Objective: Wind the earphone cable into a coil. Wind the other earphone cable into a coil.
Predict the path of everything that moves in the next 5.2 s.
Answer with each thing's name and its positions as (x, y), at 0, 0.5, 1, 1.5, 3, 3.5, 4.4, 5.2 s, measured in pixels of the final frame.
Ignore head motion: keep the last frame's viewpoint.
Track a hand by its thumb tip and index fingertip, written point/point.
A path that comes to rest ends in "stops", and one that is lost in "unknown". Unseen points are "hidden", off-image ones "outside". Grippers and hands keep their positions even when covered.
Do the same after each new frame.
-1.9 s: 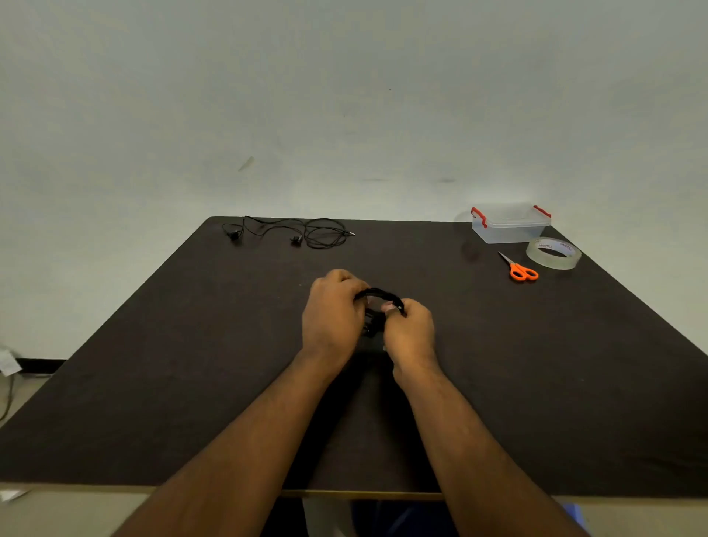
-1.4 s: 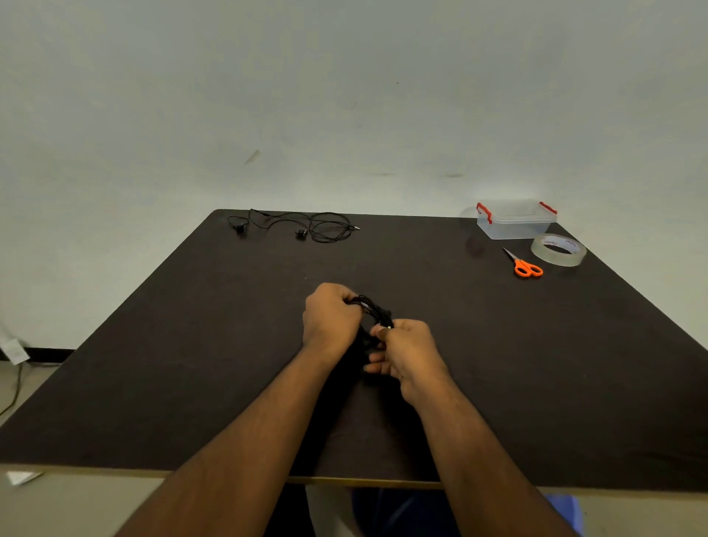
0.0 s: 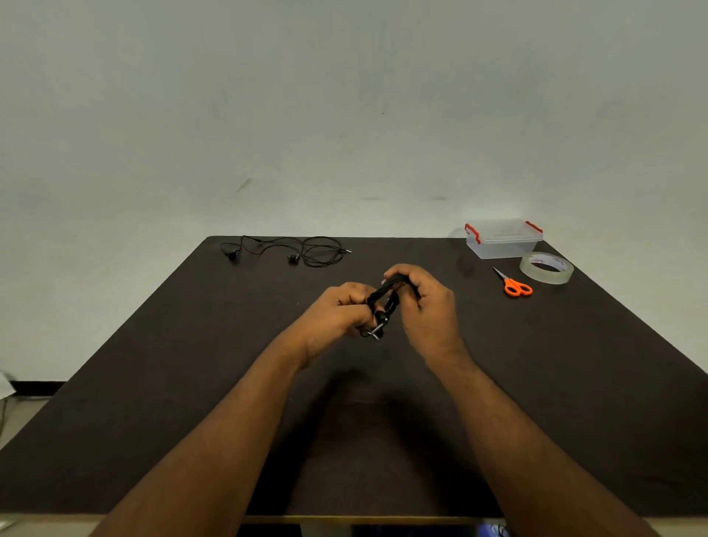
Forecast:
black wired earphones: (386, 302) (380, 297) (381, 299) (381, 297) (379, 299) (377, 319) (373, 322) (372, 324)
left hand: (373, 318)/(381, 316) (371, 290)/(351, 290) (368, 299)/(355, 281) (372, 296)/(366, 281) (375, 293)/(360, 271) (369, 314)/(356, 306) (362, 309)/(360, 314) (325, 287)/(323, 280)
right hand: (403, 288)/(385, 275) (395, 280)/(385, 272) (396, 298)/(383, 292) (393, 291)/(385, 283) (393, 288)/(389, 284) (388, 311)/(389, 304) (380, 308)/(377, 296) (377, 286)/(389, 305)

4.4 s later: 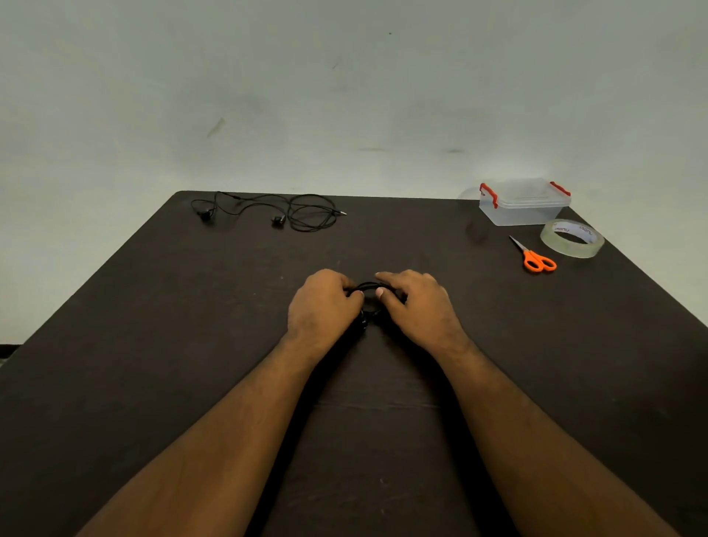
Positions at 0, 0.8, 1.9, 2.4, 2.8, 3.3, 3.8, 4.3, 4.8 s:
black wired earphones: (274, 210) (274, 210) (286, 204) (304, 209) (266, 194) (262, 201) (288, 216) (329, 214) (322, 177)
left hand: (358, 288)/(356, 292) (314, 260)/(312, 251) (293, 209)/(286, 187) (302, 187)/(298, 212) (213, 171)/(221, 196) (209, 172)/(224, 195) (294, 182)/(297, 203) (348, 185)/(342, 210) (230, 167)/(235, 196)
right hand: (380, 286)/(376, 271) (377, 260)/(391, 284) (318, 203)/(322, 206) (399, 164)/(393, 162) (483, 158)/(480, 161) (472, 176)/(470, 180) (439, 234)/(452, 218) (356, 199)/(353, 198) (473, 178)/(467, 180)

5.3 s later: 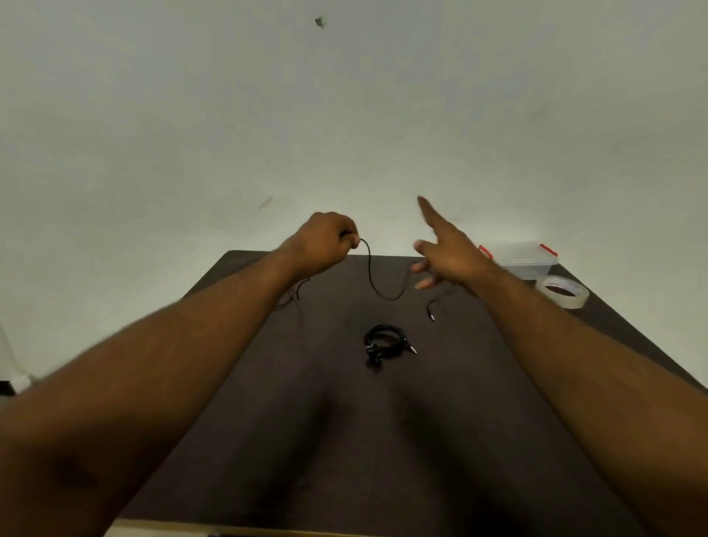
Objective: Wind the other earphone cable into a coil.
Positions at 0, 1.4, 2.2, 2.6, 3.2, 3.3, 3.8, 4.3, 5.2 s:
black wired earphones: (368, 257) (381, 260) (389, 270) (407, 251) (397, 276) (387, 299) (398, 250) (411, 235) (436, 243)
left hand: (353, 234)/(355, 243) (301, 251)/(303, 262) (369, 245)/(365, 260) (351, 252)/(348, 265) (369, 244)/(369, 253) (384, 245)/(386, 228) (375, 245)/(375, 242) (341, 242)/(341, 249) (273, 256)/(279, 260)
right hand: (416, 242)/(418, 196) (466, 269)/(466, 267) (393, 251)/(389, 250) (431, 253)/(428, 253) (408, 267)/(413, 227) (387, 265)/(392, 217) (403, 248)/(399, 247) (426, 232)/(422, 230) (475, 239)/(472, 239)

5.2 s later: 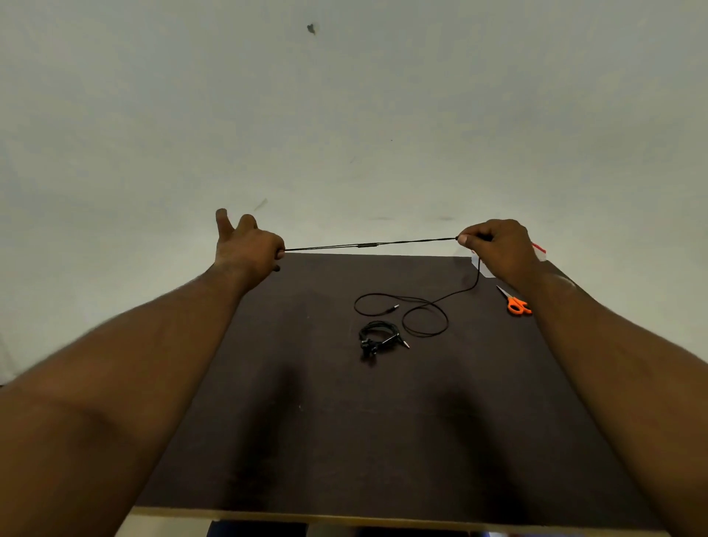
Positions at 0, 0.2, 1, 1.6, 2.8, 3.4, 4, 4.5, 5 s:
black wired earphones: (426, 240) (428, 242) (376, 294) (369, 293) (372, 295) (348, 266) (298, 264) (373, 270) (292, 282)
left hand: (269, 255)/(274, 258) (268, 253)/(271, 254) (321, 275)/(316, 268) (378, 260)/(376, 267) (293, 279)/(290, 257) (335, 259)/(334, 269) (249, 264)/(246, 270) (383, 265)/(378, 268) (297, 239)/(294, 244)
right hand: (463, 236)/(460, 235) (461, 240)/(459, 238) (403, 264)/(400, 264) (378, 263)/(376, 260) (404, 268)/(404, 266) (399, 272)/(398, 269) (424, 264)/(425, 263) (375, 263)/(378, 265) (403, 259)/(403, 259)

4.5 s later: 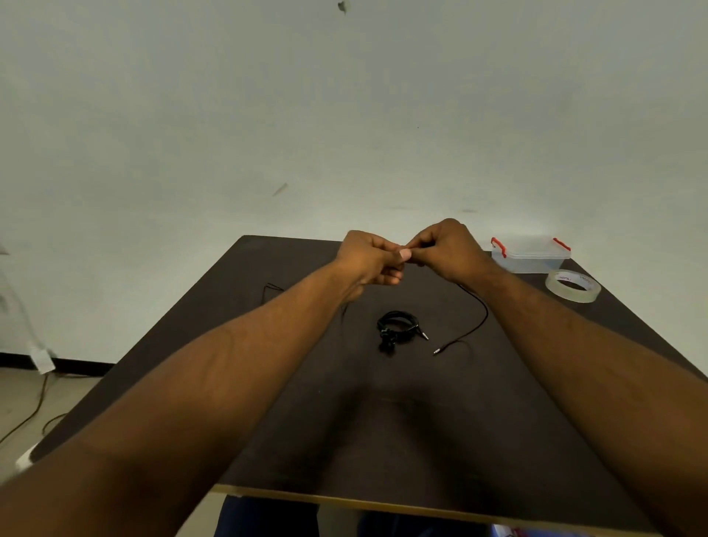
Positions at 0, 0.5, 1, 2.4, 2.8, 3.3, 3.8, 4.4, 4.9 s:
black wired earphones: (398, 260) (316, 268) (290, 288) (322, 293) (318, 292) (321, 286) (387, 276) (410, 303) (391, 325)
left hand: (409, 255)/(403, 258) (321, 225)/(319, 230) (286, 232)/(283, 238) (371, 226)/(368, 231) (356, 236)/(354, 241) (372, 213)/(373, 222) (379, 276)/(382, 286) (395, 304)/(407, 313) (385, 308)/(383, 312)
right hand: (401, 252)/(403, 255) (429, 250)/(430, 250) (439, 252)/(438, 252) (388, 251)/(385, 255) (425, 242)/(425, 250) (399, 273)/(374, 282) (418, 274)/(410, 270) (421, 287)/(399, 274) (398, 340)/(402, 354)

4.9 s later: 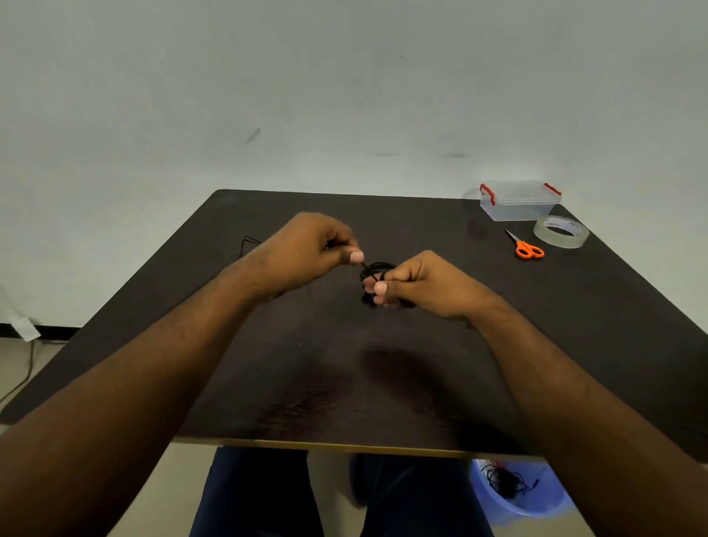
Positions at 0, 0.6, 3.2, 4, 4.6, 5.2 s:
black wired earphones: (371, 273) (396, 227) (375, 281) (375, 271) (371, 274) (363, 314)
left hand: (364, 255)/(361, 260) (389, 259)/(389, 280) (354, 292)/(356, 290) (362, 282)/(371, 288) (350, 298)/(347, 300) (368, 259)/(370, 265)
right hand: (379, 289)/(383, 303) (403, 205)/(381, 194) (364, 291)/(359, 297) (382, 249)/(348, 246) (364, 288)/(360, 298) (356, 308)/(332, 308)

